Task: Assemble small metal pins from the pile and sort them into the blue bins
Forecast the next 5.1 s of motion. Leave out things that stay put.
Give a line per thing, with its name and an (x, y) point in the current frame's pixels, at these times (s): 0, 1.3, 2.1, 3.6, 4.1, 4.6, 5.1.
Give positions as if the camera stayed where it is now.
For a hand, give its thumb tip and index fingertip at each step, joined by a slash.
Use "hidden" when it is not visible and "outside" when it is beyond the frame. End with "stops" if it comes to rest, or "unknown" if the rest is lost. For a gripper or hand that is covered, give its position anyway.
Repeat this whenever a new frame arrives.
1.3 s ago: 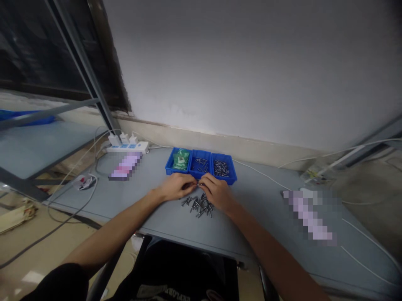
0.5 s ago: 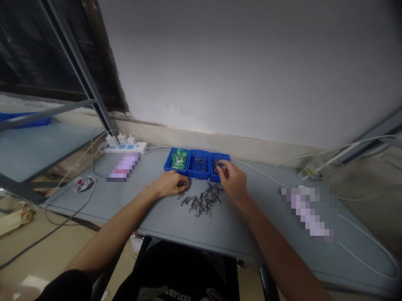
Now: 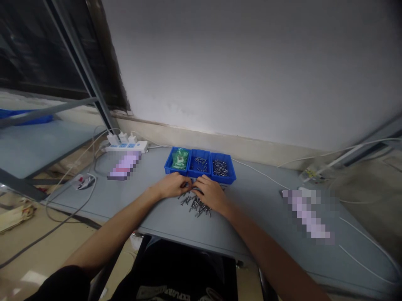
small metal pin: (192, 186) (196, 183) (196, 184) (197, 184) (196, 184) (196, 184) (210, 170)
right hand: (192, 190)/(193, 189) (199, 182)/(199, 184) (198, 184)/(199, 186) (198, 185)/(198, 187) (197, 187)/(197, 185) (197, 185)/(198, 188) (210, 169)/(210, 165)

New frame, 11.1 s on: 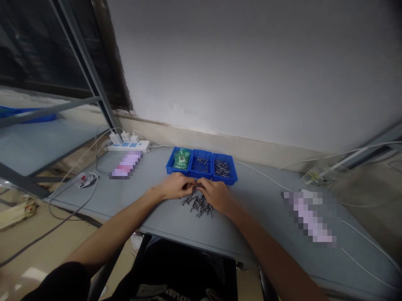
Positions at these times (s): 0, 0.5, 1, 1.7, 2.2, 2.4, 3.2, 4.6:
small metal pin: (197, 185) (197, 185) (197, 185) (197, 185) (211, 166) hidden hidden hidden
left hand: (192, 187)/(192, 190) (192, 187)/(191, 190) (192, 187)/(191, 190) (192, 188)/(190, 192) (192, 176)/(192, 178) (190, 179)/(192, 178) (192, 183)/(195, 180) (192, 183)/(195, 184)
right hand: (196, 188)/(198, 186) (195, 189)/(198, 186) (195, 189)/(198, 188) (196, 187)/(197, 189) (211, 166)/(213, 162) (205, 179)/(203, 179) (198, 185)/(198, 186) (200, 185)/(197, 182)

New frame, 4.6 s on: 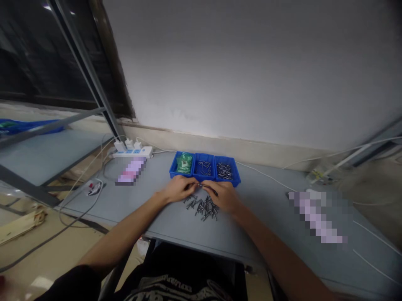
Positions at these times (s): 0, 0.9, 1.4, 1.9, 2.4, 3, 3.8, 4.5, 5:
small metal pin: (201, 185) (201, 184) (201, 185) (200, 185) (200, 185) (201, 186) (200, 186) (201, 185) (214, 174)
right hand: (204, 188)/(201, 185) (202, 187)/(203, 185) (201, 187)/(203, 187) (202, 187)/(201, 186) (201, 188)/(201, 186) (202, 188)/(202, 187) (202, 188)/(202, 189) (203, 187)/(202, 188) (214, 174)/(211, 172)

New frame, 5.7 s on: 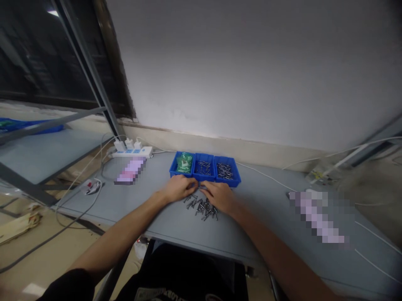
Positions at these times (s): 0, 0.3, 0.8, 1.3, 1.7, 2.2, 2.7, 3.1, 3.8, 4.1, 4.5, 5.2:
small metal pin: (201, 187) (201, 183) (202, 184) (201, 184) (201, 185) (201, 186) (200, 186) (201, 186) (201, 186) (202, 184) (216, 163) hidden
right hand: (201, 190)/(201, 188) (203, 185)/(202, 186) (204, 183)/(203, 184) (203, 185)/(203, 186) (203, 185)/(203, 186) (201, 187)/(202, 185) (201, 187)/(202, 185) (201, 187)/(203, 187) (201, 188)/(202, 189) (204, 185)/(202, 187) (218, 164)/(218, 158) (213, 186)/(213, 186)

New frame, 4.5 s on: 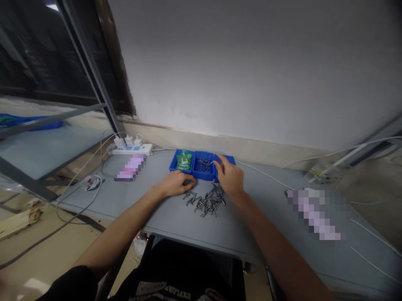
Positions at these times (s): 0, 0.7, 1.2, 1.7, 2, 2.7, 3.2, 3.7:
right hand: (217, 162)/(217, 156) (212, 184)/(212, 184) (204, 187)/(204, 187) (200, 187)/(200, 188) (201, 185)/(200, 186) (205, 179)/(205, 182) (204, 181)/(202, 183) (201, 181)/(203, 186)

